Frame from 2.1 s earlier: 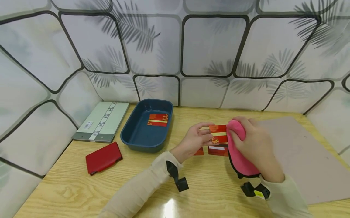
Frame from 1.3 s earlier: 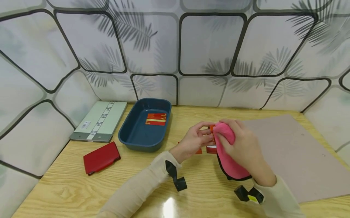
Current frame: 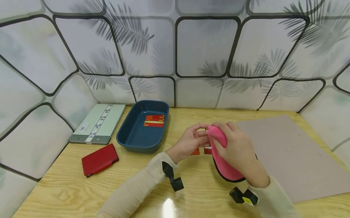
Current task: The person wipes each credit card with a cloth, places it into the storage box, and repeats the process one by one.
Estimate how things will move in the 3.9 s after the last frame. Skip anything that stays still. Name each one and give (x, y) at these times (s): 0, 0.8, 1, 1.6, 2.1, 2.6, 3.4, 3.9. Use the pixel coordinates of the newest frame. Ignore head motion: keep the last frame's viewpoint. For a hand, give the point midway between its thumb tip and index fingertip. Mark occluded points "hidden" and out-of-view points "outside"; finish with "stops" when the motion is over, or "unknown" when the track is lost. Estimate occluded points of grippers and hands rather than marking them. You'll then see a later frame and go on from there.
pink cloth with black trim: (224, 155) (231, 151) (225, 154) (232, 149) (229, 151) (224, 152) (240, 146) (238, 146)
red and gold credit card: hidden (212, 137) (210, 137) (213, 135) (211, 136) (207, 133) (207, 126) (174, 116)
left hand: (211, 132) (210, 132) (211, 133) (209, 132) (208, 131) (207, 130) (198, 123) (164, 112)
right hand: (212, 132) (219, 128) (214, 131) (220, 127) (217, 129) (213, 129) (232, 122) (230, 123)

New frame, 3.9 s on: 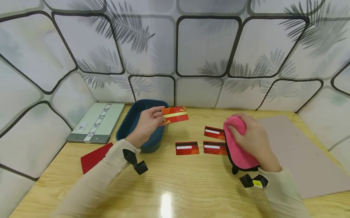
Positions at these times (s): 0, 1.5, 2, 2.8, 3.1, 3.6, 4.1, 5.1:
red and gold credit card: (174, 115) (153, 119) stops
left hand: (164, 111) (144, 111) (167, 113) (203, 127) (209, 128) (209, 131) (208, 132) (207, 126)

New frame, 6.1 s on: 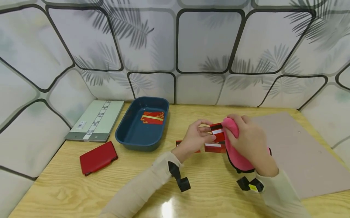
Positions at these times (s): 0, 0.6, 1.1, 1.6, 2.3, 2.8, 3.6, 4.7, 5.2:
pink cloth with black trim: (237, 146) (229, 150) (229, 149) (236, 145) (228, 151) (236, 145) (230, 149) (232, 144) (228, 145)
red and gold credit card: (219, 132) (213, 128) (213, 131) (217, 130) (211, 127) (217, 132) (212, 130) (216, 131) (211, 130)
right hand: (227, 123) (219, 125) (219, 126) (225, 123) (216, 129) (226, 123) (218, 128) (221, 124) (217, 126)

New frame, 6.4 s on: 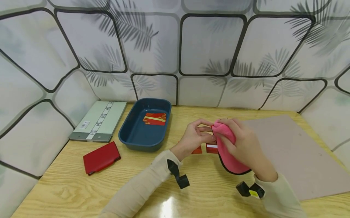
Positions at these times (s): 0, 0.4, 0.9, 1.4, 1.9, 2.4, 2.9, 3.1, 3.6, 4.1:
pink cloth with black trim: (229, 149) (239, 144) (250, 141) (252, 140) (252, 140) (250, 142) (244, 144) (245, 144) (236, 148) (233, 151)
left hand: (214, 131) (214, 129) (213, 129) (209, 126) (212, 130) (209, 128) (213, 130) (213, 128) (217, 132) (219, 137)
right hand: (218, 129) (229, 124) (241, 120) (244, 118) (244, 118) (240, 120) (235, 122) (236, 121) (225, 126) (221, 128)

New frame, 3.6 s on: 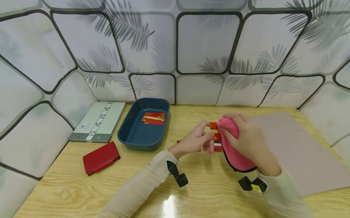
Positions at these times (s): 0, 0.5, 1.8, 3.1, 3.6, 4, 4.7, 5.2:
pink cloth with black trim: (234, 146) (230, 148) (232, 148) (234, 146) (231, 147) (237, 142) (231, 147) (241, 143)
right hand: (223, 124) (219, 126) (220, 127) (223, 124) (221, 124) (227, 121) (220, 125) (232, 120)

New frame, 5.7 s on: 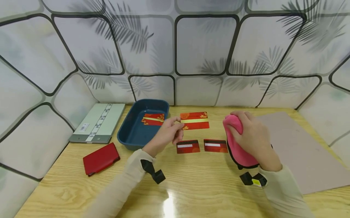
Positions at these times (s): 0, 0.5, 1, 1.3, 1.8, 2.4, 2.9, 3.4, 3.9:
red and gold credit card: (195, 121) (152, 102) (150, 116) (155, 120) stops
left hand: (184, 125) (145, 108) (145, 113) (145, 112) (149, 110) (171, 122) (188, 143) (190, 144) (186, 148)
right hand: (230, 120) (229, 121) (228, 121) (229, 122) (227, 122) (227, 122) (226, 123) (224, 124) (223, 125)

